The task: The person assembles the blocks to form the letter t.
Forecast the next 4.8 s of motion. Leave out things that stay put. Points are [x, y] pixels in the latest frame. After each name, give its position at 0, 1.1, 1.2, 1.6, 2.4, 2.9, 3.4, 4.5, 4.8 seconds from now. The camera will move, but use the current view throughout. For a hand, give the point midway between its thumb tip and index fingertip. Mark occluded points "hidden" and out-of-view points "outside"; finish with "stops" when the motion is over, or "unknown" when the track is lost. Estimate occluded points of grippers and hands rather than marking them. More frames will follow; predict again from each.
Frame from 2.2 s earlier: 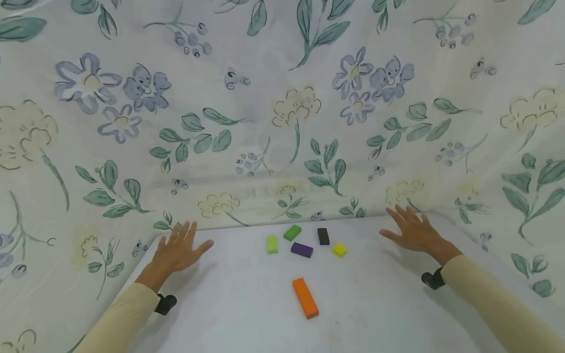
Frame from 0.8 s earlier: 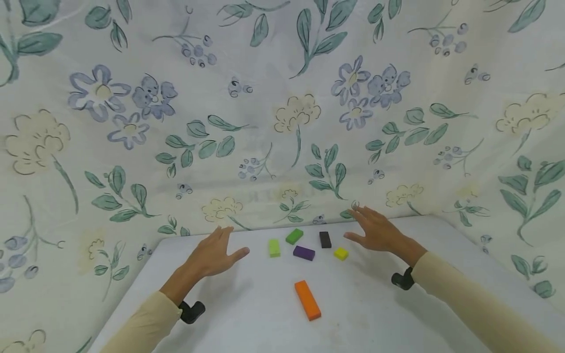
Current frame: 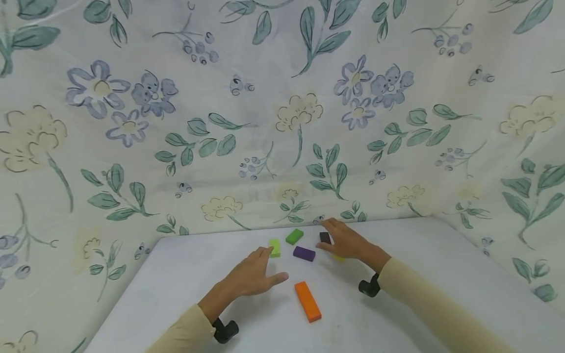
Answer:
long orange block: [308, 301] [308, 301] [308, 301] [309, 300] [305, 289] stops
purple block: [304, 253] [304, 253] [304, 253] [304, 253] [304, 254] [309, 256] [311, 265] stops
left hand: [273, 261] [304, 299] [304, 300] [304, 302] [298, 289] stops
right hand: [313, 236] [301, 255] [301, 255] [301, 258] [303, 257] [308, 257] [312, 267] stops

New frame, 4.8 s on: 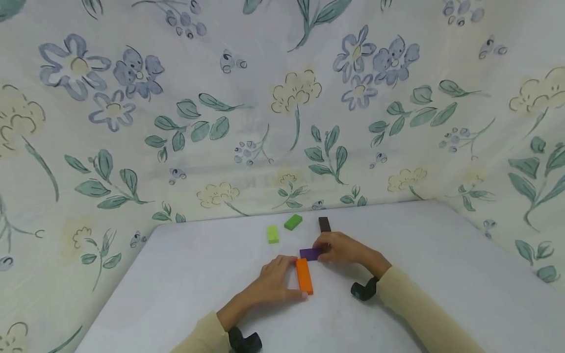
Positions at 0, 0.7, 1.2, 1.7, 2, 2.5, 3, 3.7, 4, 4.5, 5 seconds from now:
light lime block: [273, 233] [273, 233] [273, 233] [273, 233] [272, 237] [270, 241] [273, 242] [285, 253] stops
left hand: [297, 276] [292, 267] [262, 238] [265, 233] [266, 237] [262, 241] [264, 244] [277, 255] [279, 258] stops

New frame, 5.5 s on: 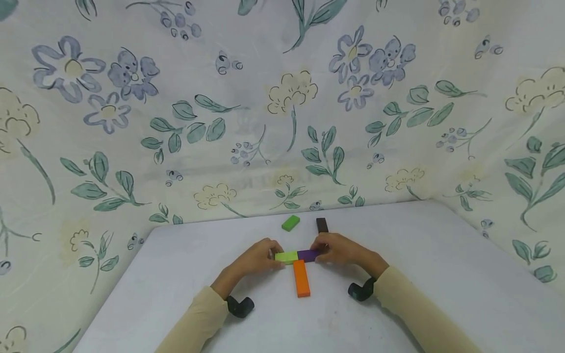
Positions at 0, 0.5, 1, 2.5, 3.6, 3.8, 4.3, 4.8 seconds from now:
left hand: [278, 261] [277, 261] [278, 262] [276, 220] [287, 224] [287, 224] [286, 226] [282, 229]

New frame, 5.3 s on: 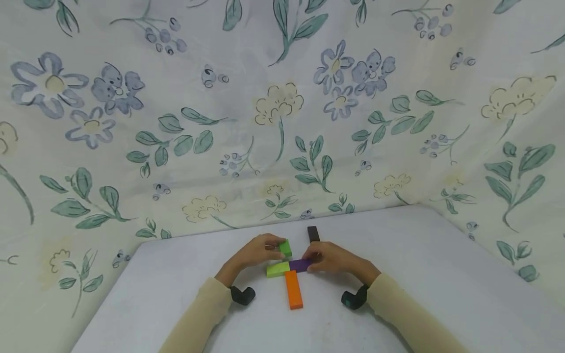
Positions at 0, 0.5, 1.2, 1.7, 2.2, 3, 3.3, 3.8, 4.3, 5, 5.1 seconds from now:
left hand: [280, 249] [282, 254] [282, 255] [288, 268] stops
right hand: [300, 267] [300, 268] [299, 267] [299, 268] [299, 269] [318, 245] [328, 244] [326, 251] [327, 251] [323, 254] [321, 258]

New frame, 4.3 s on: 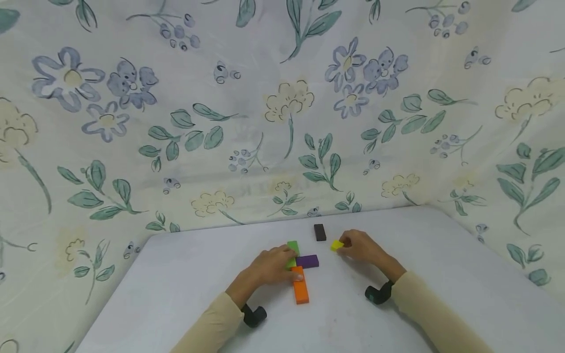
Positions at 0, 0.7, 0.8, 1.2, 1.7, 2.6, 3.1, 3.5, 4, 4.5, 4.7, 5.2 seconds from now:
small yellow block: [336, 245] [333, 248] [330, 251] [325, 260] [316, 279] [312, 303] stops
right hand: [334, 249] [330, 252] [327, 255] [322, 265] [314, 282] [309, 306] stops

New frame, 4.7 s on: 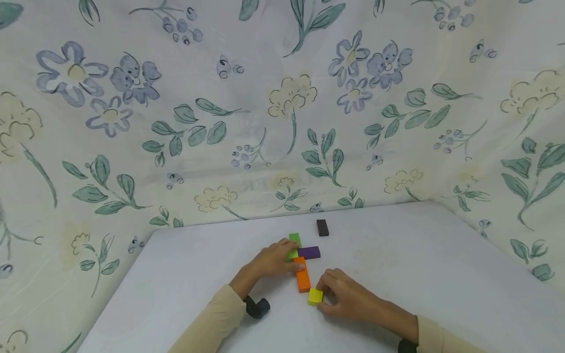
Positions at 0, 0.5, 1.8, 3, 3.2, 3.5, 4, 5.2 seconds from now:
right hand: [313, 301] [312, 301] [320, 245] [315, 225] stops

